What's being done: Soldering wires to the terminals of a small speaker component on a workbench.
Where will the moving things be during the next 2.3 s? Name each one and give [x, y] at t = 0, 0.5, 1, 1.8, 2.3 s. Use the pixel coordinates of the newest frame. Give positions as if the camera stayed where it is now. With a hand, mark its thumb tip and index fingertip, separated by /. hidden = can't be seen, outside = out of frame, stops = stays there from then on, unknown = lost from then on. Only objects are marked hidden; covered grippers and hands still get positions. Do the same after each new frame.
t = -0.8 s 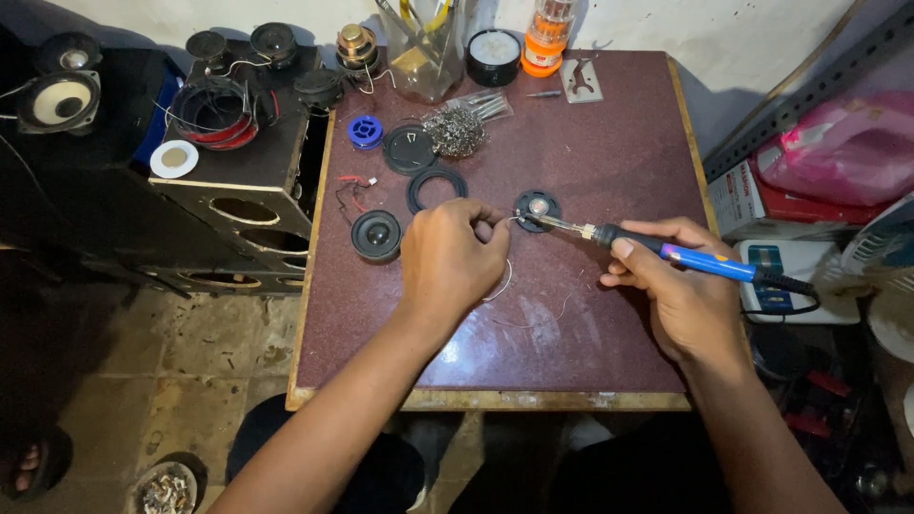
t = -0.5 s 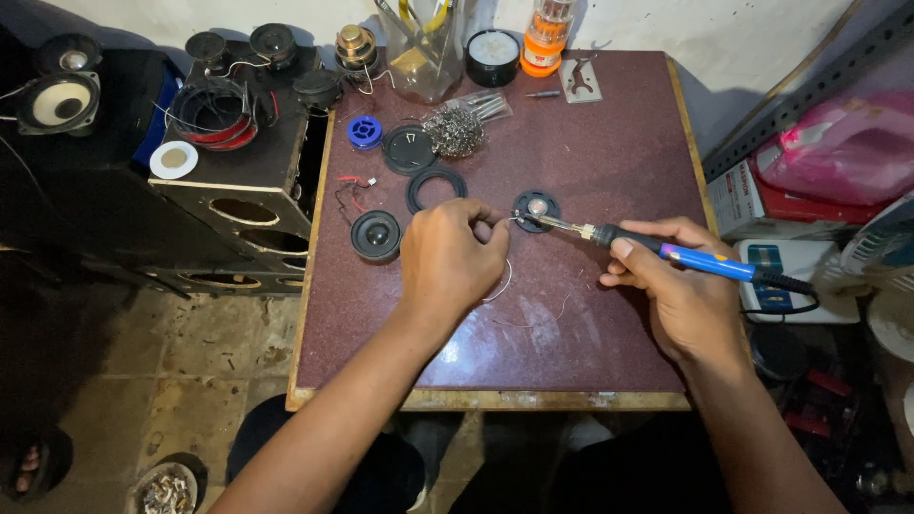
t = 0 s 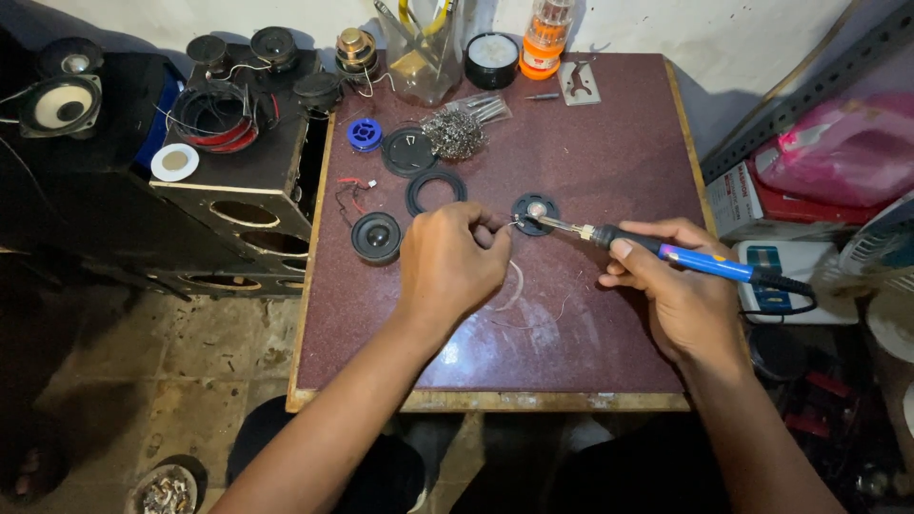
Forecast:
blue soldering iron: [654, 250] [675, 237] [694, 220] [677, 210] [644, 247]
small black speaker with silver magnet: [536, 214] [536, 214] [533, 217] [517, 190] [540, 215]
thin white wire: [520, 286] [528, 292] [528, 292] [559, 272] [581, 259]
left hand: [501, 234]/[498, 232] [511, 216]/[501, 217] [539, 240]/[523, 204] [521, 181]/[507, 167] [531, 204]/[520, 200]
right hand: [612, 246]/[624, 224] [647, 224]/[648, 208] [688, 210]/[683, 195] [660, 198]/[650, 160] [559, 262]/[619, 200]

